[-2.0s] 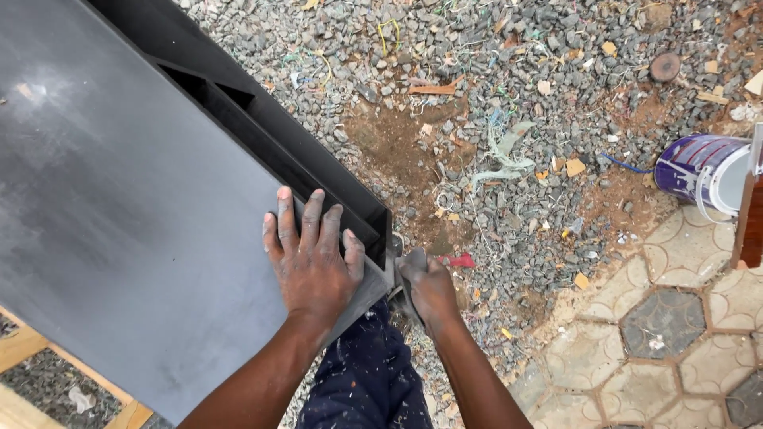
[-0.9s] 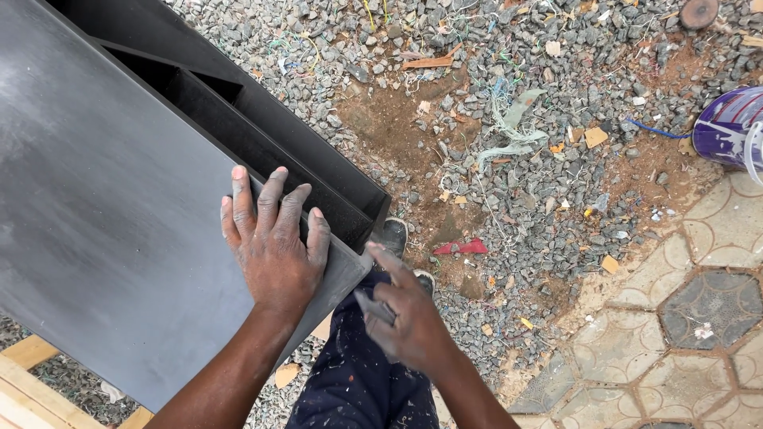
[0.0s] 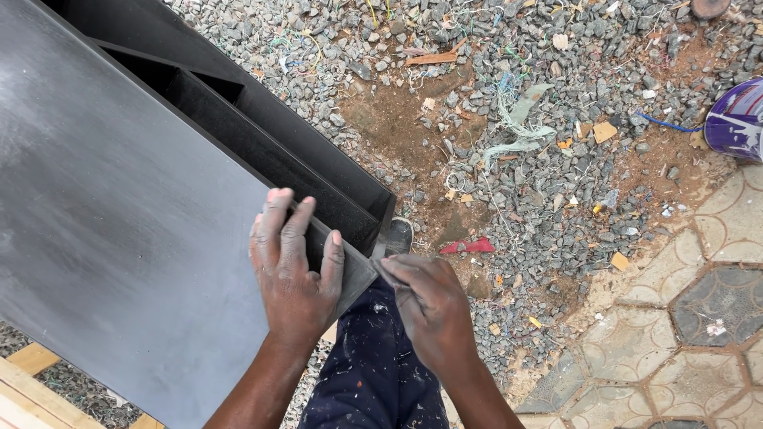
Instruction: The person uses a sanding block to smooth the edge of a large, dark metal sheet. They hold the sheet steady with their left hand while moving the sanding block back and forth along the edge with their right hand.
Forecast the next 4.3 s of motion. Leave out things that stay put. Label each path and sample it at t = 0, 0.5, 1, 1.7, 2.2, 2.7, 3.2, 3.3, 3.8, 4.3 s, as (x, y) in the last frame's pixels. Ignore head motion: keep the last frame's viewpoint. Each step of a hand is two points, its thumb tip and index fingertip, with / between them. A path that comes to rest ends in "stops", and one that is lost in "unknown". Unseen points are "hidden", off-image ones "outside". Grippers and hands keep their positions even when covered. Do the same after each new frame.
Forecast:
dark gray folded sandpaper: (389, 274) (382, 257) (380, 253) (384, 264) (381, 261) (384, 267) (391, 268) (404, 270) (397, 302) (397, 292)
left hand: (333, 235)/(309, 202) (333, 231)/(293, 193) (330, 231)/(303, 194) (321, 231)/(303, 193) (322, 230)/(302, 193) (324, 232)/(304, 195) (333, 231)/(308, 198) (332, 230)/(308, 195) stops
right hand: (396, 286)/(386, 260) (398, 274)/(383, 257) (389, 263)/(377, 261) (393, 270)/(379, 248) (397, 274)/(377, 253) (399, 274)/(381, 251) (406, 261)/(387, 252) (410, 246)/(397, 243) (380, 252)/(384, 261) (373, 241)/(383, 243)

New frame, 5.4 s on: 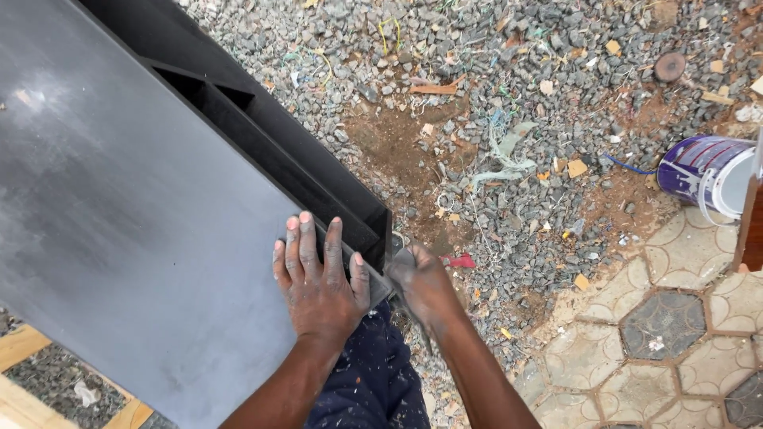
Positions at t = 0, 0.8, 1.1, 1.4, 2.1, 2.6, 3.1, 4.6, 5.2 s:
dark gray folded sandpaper: (409, 303) (409, 308) (405, 311) (405, 310) (403, 303) (404, 305) (405, 302) (419, 307) (405, 344)
right hand: (391, 269)/(390, 271) (393, 272)/(394, 273) (387, 270)/(391, 271) (388, 274)/(398, 278) (390, 270)/(391, 269) (387, 273)/(390, 274) (386, 274)/(400, 278) (410, 271)/(422, 284) (387, 323)/(407, 331)

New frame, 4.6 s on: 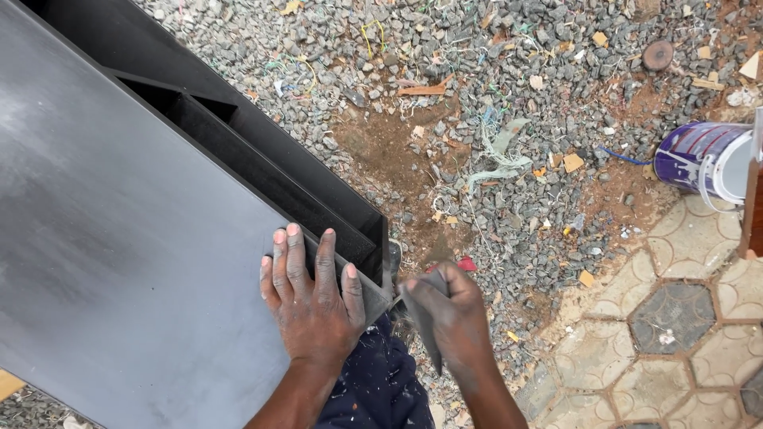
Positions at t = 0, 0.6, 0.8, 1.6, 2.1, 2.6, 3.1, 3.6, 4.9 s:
dark gray folded sandpaper: (423, 319) (411, 360) (420, 330) (403, 296) (417, 298) (417, 306) (412, 288) (406, 296) (410, 303)
right hand: (411, 281)/(425, 294) (390, 339)/(411, 346) (413, 298)/(419, 309) (398, 295)/(385, 290) (413, 291)/(401, 276) (386, 280)/(387, 272) (384, 268)/(400, 275) (380, 272)/(389, 274) (392, 277)/(394, 265)

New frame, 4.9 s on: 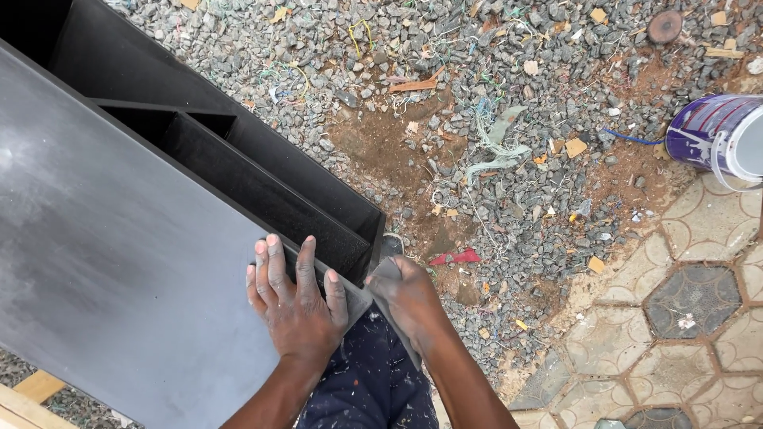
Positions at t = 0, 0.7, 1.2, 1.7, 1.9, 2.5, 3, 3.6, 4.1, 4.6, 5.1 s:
dark gray folded sandpaper: (387, 305) (387, 307) (385, 308) (386, 318) (389, 311) (396, 300) (386, 315) (396, 373) (375, 422) outside outside
left hand: (330, 272)/(309, 241) (327, 271)/(309, 240) (328, 274)/(309, 242) (329, 273)/(308, 240) (328, 273)/(309, 241) (328, 273)/(309, 243) (325, 272)/(308, 241) (358, 291)/(320, 247) (327, 372)/(313, 339) (285, 427)/(269, 406) outside/(260, 390)
right hand: (368, 282)/(374, 270) (370, 284)/(371, 280) (362, 288)/(367, 275) (362, 285)/(370, 271) (365, 289)/(371, 283) (382, 277)/(397, 259) (383, 308)/(374, 286) (403, 341)/(399, 318) (383, 380)/(387, 351) outside/(352, 399) outside

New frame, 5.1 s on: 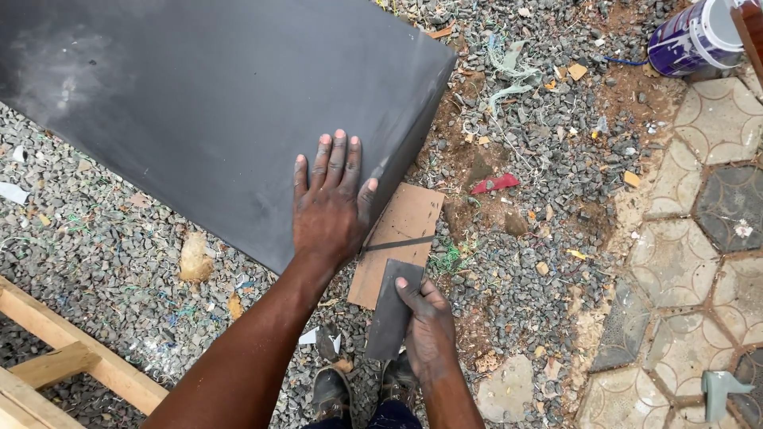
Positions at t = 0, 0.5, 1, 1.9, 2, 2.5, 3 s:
dark gray folded sandpaper: (391, 310) (374, 311) (381, 248) (329, 310) (330, 304) (352, 267) (340, 283)
left hand: (373, 181)/(355, 141) (343, 265)/(345, 213) (355, 250)/(358, 217) (346, 212)/(348, 185) (346, 212)/(347, 184) (355, 216)/(345, 180) (358, 215)/(334, 173)
right hand: (400, 284)/(401, 270) (392, 291)/(395, 272) (394, 216)/(395, 216) (336, 272)/(339, 277) (342, 266)/(344, 270) (364, 232)/(365, 231) (346, 244)/(351, 243)

